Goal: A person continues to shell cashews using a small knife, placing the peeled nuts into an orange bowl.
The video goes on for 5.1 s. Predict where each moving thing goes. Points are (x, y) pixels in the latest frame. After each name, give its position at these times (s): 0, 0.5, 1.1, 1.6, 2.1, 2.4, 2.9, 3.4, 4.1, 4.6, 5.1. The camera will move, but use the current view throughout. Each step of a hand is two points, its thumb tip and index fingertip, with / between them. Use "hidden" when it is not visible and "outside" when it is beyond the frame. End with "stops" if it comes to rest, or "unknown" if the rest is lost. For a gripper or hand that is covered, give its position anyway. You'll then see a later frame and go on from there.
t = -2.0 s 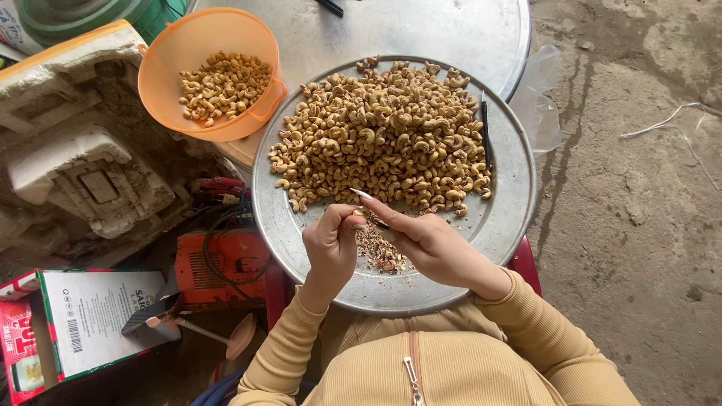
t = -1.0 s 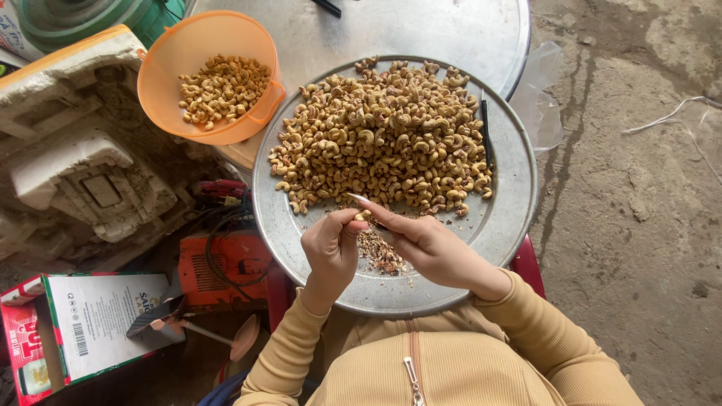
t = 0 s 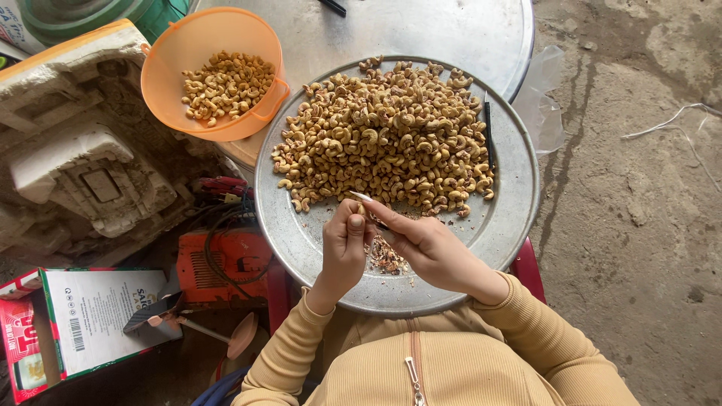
small black-handled knife: (379, 223) (380, 219) (378, 221) (388, 216) (408, 195) (414, 191) (414, 190) (394, 200) (381, 218) (378, 221) (374, 222)
cashew nut: hidden hidden hidden hidden hidden hidden (378, 171) (374, 196) (369, 209) (367, 214) (364, 216)
left hand: (355, 216)/(371, 228) (361, 216)/(376, 233) (352, 216)/(370, 235) (347, 212)/(375, 230) (330, 172)/(346, 203) (376, 180)/(372, 159) (374, 175)/(372, 173) (367, 198)/(378, 185) (374, 218)/(365, 198) (379, 220)/(369, 202) (374, 225)/(362, 207)
right hand: (388, 232)/(364, 200) (391, 225)/(367, 196) (387, 229)/(363, 199) (398, 224)/(371, 194) (416, 206)/(390, 177) (425, 204)/(401, 175) (422, 202)/(397, 171) (412, 213)/(387, 185) (393, 225)/(369, 193) (393, 223)/(361, 197) (387, 228)/(358, 204)

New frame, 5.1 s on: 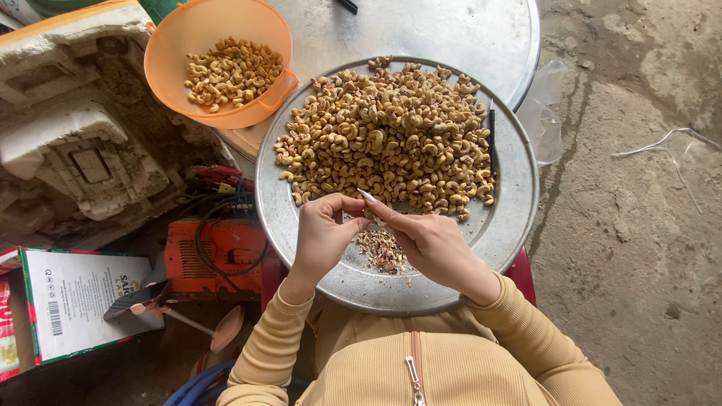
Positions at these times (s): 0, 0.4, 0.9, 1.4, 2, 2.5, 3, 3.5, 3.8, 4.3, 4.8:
small black-handled knife: (380, 220) (386, 217) (397, 212) (401, 208) (409, 201) (394, 207) (391, 213) (392, 216) (391, 215) (393, 219) (391, 214)
cashew nut: (369, 213) (367, 206) (364, 184) hidden hidden hidden hidden hidden hidden hidden hidden
left hand: (379, 223)/(368, 205) (376, 215)/(369, 197) (361, 194)/(372, 185) (363, 216)/(355, 212) (371, 187)/(368, 172) (373, 196)/(379, 202) (381, 207)/(388, 212) (373, 205)/(386, 219) (375, 206)/(385, 220) (375, 206)/(383, 223) (367, 204)/(380, 228)
right hand: (393, 227)/(366, 201) (398, 227)/(374, 201) (402, 226)/(381, 192) (410, 218)/(388, 188) (420, 214)/(397, 186) (402, 219)/(380, 186) (399, 223)/(378, 188) (400, 228)/(378, 190) (401, 224)/(378, 186) (406, 230)/(382, 194) (404, 222)/(380, 195)

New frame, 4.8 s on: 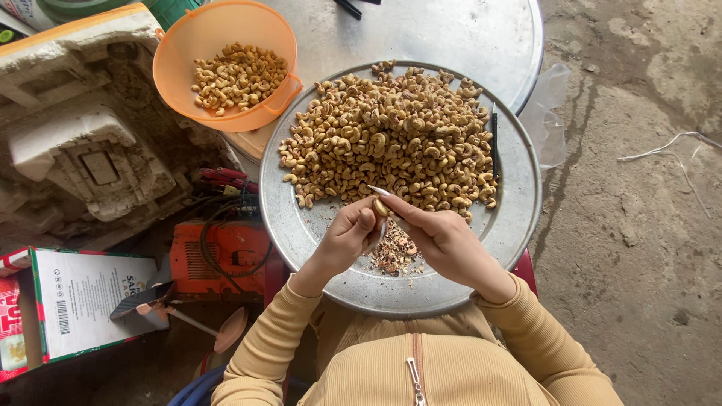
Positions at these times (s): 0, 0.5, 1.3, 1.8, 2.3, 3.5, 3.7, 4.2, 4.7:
cashew nut: (380, 208) (376, 212) (367, 197) (374, 208) (377, 205) (375, 201) (376, 201) stops
left hand: (369, 206)/(382, 230) (380, 219)/(375, 241) (358, 191)/(378, 194) (372, 205)/(383, 203) (373, 205)/(383, 209) (371, 203)/(383, 208) (371, 202)/(381, 208) (371, 203)/(380, 211) (380, 208)/(389, 208)

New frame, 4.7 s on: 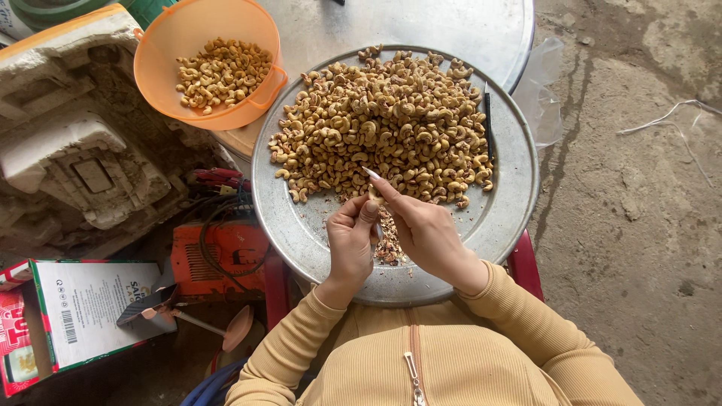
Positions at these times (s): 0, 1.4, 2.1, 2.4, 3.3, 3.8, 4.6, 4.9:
cashew nut: (373, 195) (368, 202) (366, 199) (365, 199) (372, 199) (371, 199) (364, 191) (358, 196)
left hand: (373, 199)/(382, 199) (361, 198)/(373, 237) (361, 199)/(378, 203) (366, 205)/(379, 199) (371, 204)/(385, 194) (366, 208)/(386, 207) (351, 195)/(368, 206) (362, 202)/(360, 192)

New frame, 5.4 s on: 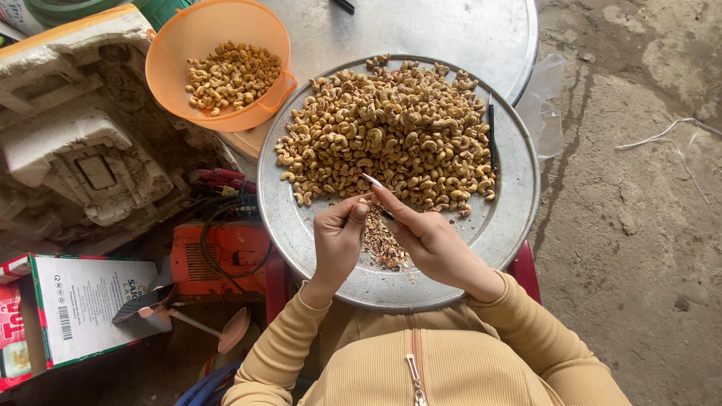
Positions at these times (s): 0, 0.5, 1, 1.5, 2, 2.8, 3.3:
small black-handled knife: (385, 212) (380, 217) (378, 212) (375, 214) (385, 203) (384, 199) (414, 178)
left hand: (365, 204)/(380, 203) (359, 202)/(384, 217) (355, 200)/(376, 230) (352, 202)/(373, 231) (362, 201)/(377, 223) (352, 190)/(375, 191) (186, 10)/(181, 16)
right hand: (394, 224)/(374, 186) (386, 230)/(374, 186) (386, 224)/(373, 181) (380, 226)/(368, 182) (392, 213)/(376, 187) (394, 205)/(373, 175) (417, 191)/(408, 156)

